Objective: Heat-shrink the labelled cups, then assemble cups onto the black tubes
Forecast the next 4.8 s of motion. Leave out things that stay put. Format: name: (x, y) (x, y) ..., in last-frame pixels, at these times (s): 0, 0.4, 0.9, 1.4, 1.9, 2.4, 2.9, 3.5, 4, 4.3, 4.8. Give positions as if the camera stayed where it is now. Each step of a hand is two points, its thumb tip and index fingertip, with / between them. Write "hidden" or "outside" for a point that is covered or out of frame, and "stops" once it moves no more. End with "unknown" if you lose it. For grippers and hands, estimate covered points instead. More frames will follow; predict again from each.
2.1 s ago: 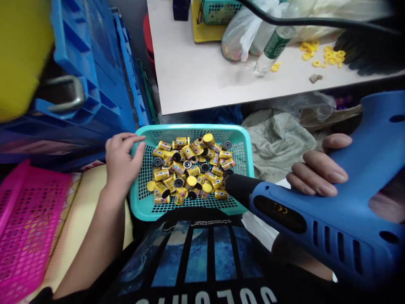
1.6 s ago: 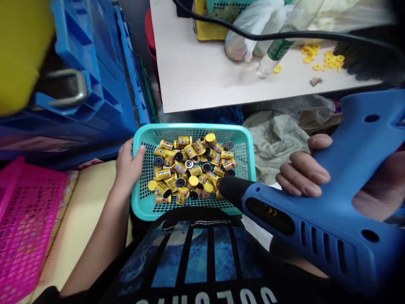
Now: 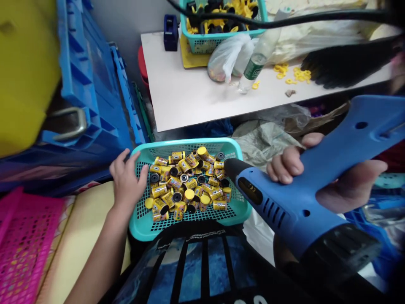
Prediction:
blue heat gun: (296, 193) (296, 187) (277, 194) (339, 227) (294, 207) (301, 206) (300, 210) (288, 208) (278, 195) (266, 198) (243, 188)
left hand: (146, 165)/(140, 152) (146, 165)/(141, 152) (142, 164)/(138, 154) (214, 195)/(215, 179) (172, 194)/(168, 203) (196, 181)/(196, 176) (183, 195)/(189, 189) (157, 182)/(163, 176) (154, 180)/(161, 176) (143, 176)/(147, 177) (133, 176)/(129, 167)
right hand: outside/(313, 144) (380, 165)/(307, 148) (332, 164)/(282, 149) outside/(319, 166) (387, 159)/(300, 147) outside/(320, 149) (391, 174)/(303, 158) (363, 166)/(288, 153) (342, 151)/(286, 143) (331, 150)/(270, 141) (303, 147)/(259, 137)

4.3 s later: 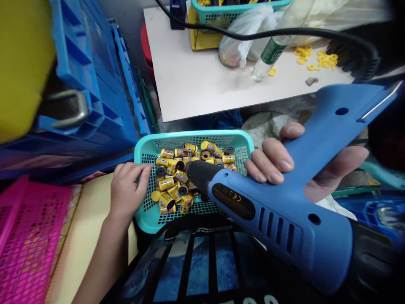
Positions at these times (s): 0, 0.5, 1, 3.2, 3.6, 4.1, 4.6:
blue heat gun: (294, 201) (269, 189) (285, 191) hidden (310, 246) (348, 272) (323, 234)
teal basket of yellow labelled cups: (194, 178) (194, 178) (193, 177) (177, 181) (188, 180) (184, 172) (206, 166)
left hand: (149, 169)/(153, 169) (138, 168)/(134, 158) (138, 163)/(133, 152) (136, 187)/(142, 185) (155, 177)/(158, 169) (143, 165)/(159, 157) (170, 189)/(159, 178)
right hand: (404, 147)/(305, 133) (374, 143)/(292, 128) (376, 140)/(287, 129) unknown

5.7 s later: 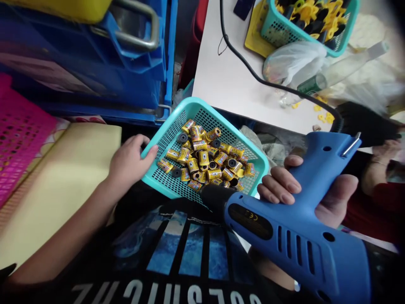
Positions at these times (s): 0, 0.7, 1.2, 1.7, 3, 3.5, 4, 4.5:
blue heat gun: (304, 221) (264, 218) (259, 214) (312, 210) (304, 199) (294, 207) (289, 213) (299, 213)
left hand: (155, 147)/(151, 146) (158, 135)/(158, 134) (159, 136)/(159, 134) (158, 139)/(161, 134) (176, 154)/(180, 151) (163, 154)/(162, 145) (158, 143)/(156, 138) (160, 144)/(158, 137)
right hand: (360, 180)/(298, 165) (330, 179)/(275, 153) (358, 183)/(282, 155) outside/(336, 158) (391, 182)/(334, 155) (362, 177)/(311, 153) (382, 181)/(314, 153) (369, 185)/(310, 158)

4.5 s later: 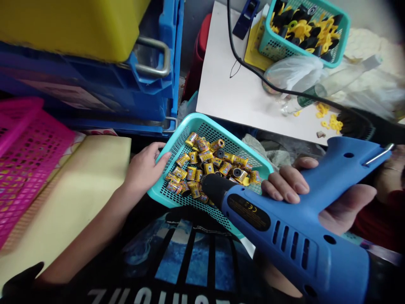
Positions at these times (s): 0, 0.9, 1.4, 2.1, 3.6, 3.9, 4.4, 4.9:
blue heat gun: (306, 224) (320, 204) (306, 195) (338, 207) (344, 189) (341, 193) (339, 205) (327, 198)
teal basket of yellow labelled cups: (210, 172) (203, 174) (200, 174) (206, 176) (208, 179) stops
left hand: (168, 154)/(165, 148) (192, 160)/(198, 147) (167, 151)/(164, 147) (168, 160)/(167, 157) (172, 162)/(170, 155) (171, 162)/(170, 155) (171, 162)/(169, 156) (167, 161)/(161, 147)
right hand: (371, 197)/(313, 168) outside/(339, 163) outside/(329, 145) outside/(364, 152) outside/(353, 138) outside/(370, 143) outside/(361, 147) outside/(361, 151)

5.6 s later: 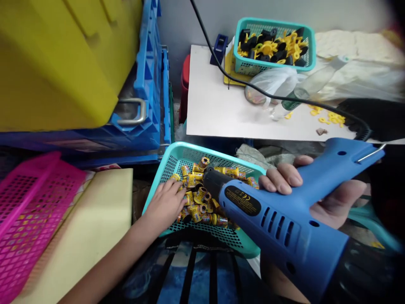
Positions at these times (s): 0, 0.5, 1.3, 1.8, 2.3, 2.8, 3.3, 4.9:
blue heat gun: (296, 209) (294, 209) (304, 227) (317, 233) (331, 243) (342, 259) (350, 228) (273, 189)
teal basket of yellow labelled cups: (206, 198) (206, 198) (208, 198) (210, 196) (215, 197) (217, 198) (209, 214) (195, 204)
left hand: (185, 198)/(187, 192) (177, 194)/(180, 194) (167, 181)/(162, 172) (168, 173)/(164, 168) (171, 173)/(168, 169) (171, 171)/(168, 166) (156, 194)/(155, 187) (170, 188)/(172, 187)
right hand: (360, 187)/(308, 164) (374, 184)/(303, 163) (359, 194)/(294, 176) (383, 204)/(309, 179) (403, 208)/(319, 182) outside/(336, 189) outside/(348, 168) (326, 172)/(277, 155)

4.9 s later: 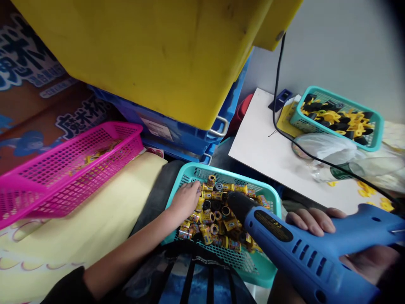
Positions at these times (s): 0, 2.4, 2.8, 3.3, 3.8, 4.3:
blue heat gun: (326, 245) (362, 286) (328, 272) (296, 257) (296, 259) (277, 248)
left hand: (198, 192)/(199, 192) (205, 207)/(210, 194) (184, 195)/(189, 193) (170, 184)/(174, 184) stops
right hand: outside/(337, 216) outside/(378, 241) outside/(334, 223) (376, 256)/(308, 214) (359, 248)/(301, 213) (348, 242)/(296, 205)

